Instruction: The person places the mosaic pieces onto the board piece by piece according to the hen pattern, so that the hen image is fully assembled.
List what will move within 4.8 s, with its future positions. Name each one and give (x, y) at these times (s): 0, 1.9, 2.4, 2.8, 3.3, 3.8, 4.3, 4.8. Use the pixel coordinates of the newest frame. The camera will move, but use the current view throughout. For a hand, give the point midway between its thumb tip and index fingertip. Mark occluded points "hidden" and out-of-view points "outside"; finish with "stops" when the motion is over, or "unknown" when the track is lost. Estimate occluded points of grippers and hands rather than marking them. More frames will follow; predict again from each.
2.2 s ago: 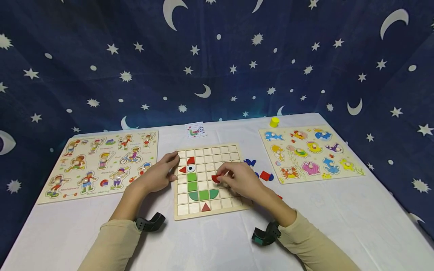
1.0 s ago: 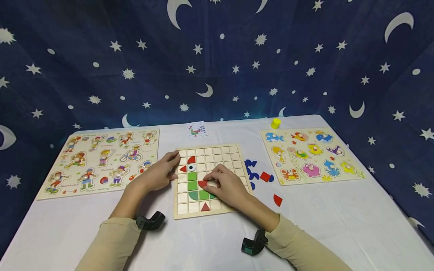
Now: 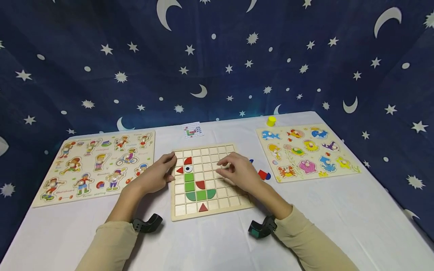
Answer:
red square mosaic piece: (262, 175) (245, 166) (214, 179) (210, 183) stops
right hand: (219, 170) (245, 169) (216, 178) (211, 182) (210, 183) (217, 178) (263, 176) (261, 174)

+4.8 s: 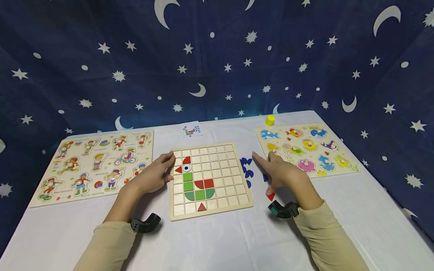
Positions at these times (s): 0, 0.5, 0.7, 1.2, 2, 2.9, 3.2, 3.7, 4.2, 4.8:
red quarter-circle mosaic piece: (271, 196) (257, 182) (257, 181) (257, 180) (244, 167) (218, 181) stops
right hand: (260, 174) (257, 175) (259, 183) (259, 184) (240, 173) (220, 180) (219, 181) (218, 182) (218, 183) (229, 169)

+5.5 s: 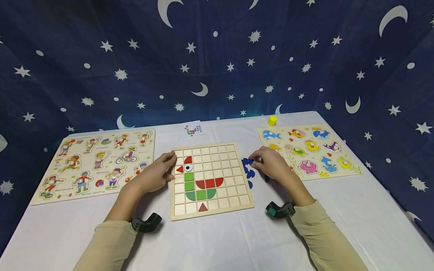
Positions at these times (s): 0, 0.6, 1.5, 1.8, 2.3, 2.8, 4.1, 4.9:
blue half-round mosaic piece: (251, 161) (252, 161) (248, 159) (240, 163) (216, 172) (217, 177) stops
right hand: (252, 163) (253, 163) (249, 160) (241, 163) (218, 170) (218, 175) (219, 175) (248, 162)

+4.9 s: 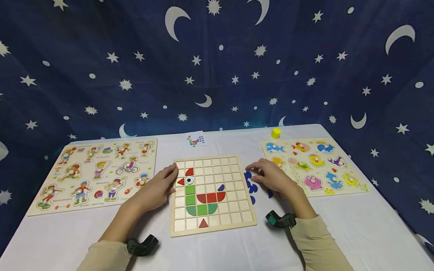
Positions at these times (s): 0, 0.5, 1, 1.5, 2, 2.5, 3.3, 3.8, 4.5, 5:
blue half-round mosaic piece: (249, 174) (250, 173) (252, 172) (235, 172) (228, 178) stops
right hand: (251, 174) (250, 176) (252, 173) (237, 169) (230, 177) (228, 178) (228, 179) (227, 179) (245, 175) (247, 177)

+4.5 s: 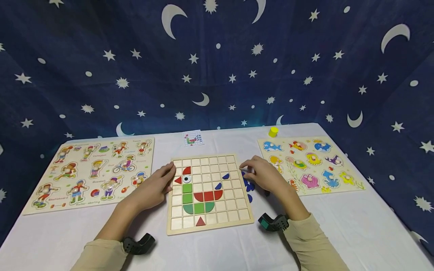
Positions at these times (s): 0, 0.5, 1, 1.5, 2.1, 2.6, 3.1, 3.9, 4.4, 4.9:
blue half-round mosaic piece: (243, 174) (244, 174) (244, 174) (244, 171) (232, 175) stops
right hand: (242, 173) (244, 175) (244, 176) (242, 174) (235, 175) (235, 177) (235, 177) (248, 178) (254, 188) (255, 187)

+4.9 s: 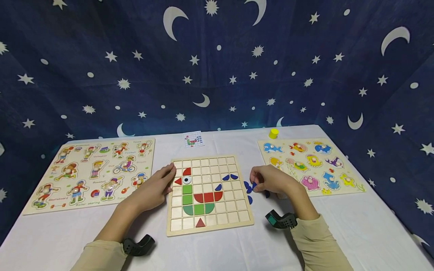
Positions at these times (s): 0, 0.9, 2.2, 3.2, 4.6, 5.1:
blue half-round mosaic piece: (254, 185) (228, 183) (228, 187) stops
right hand: (256, 188) (231, 182) (229, 189) (238, 179) (252, 191) (255, 189)

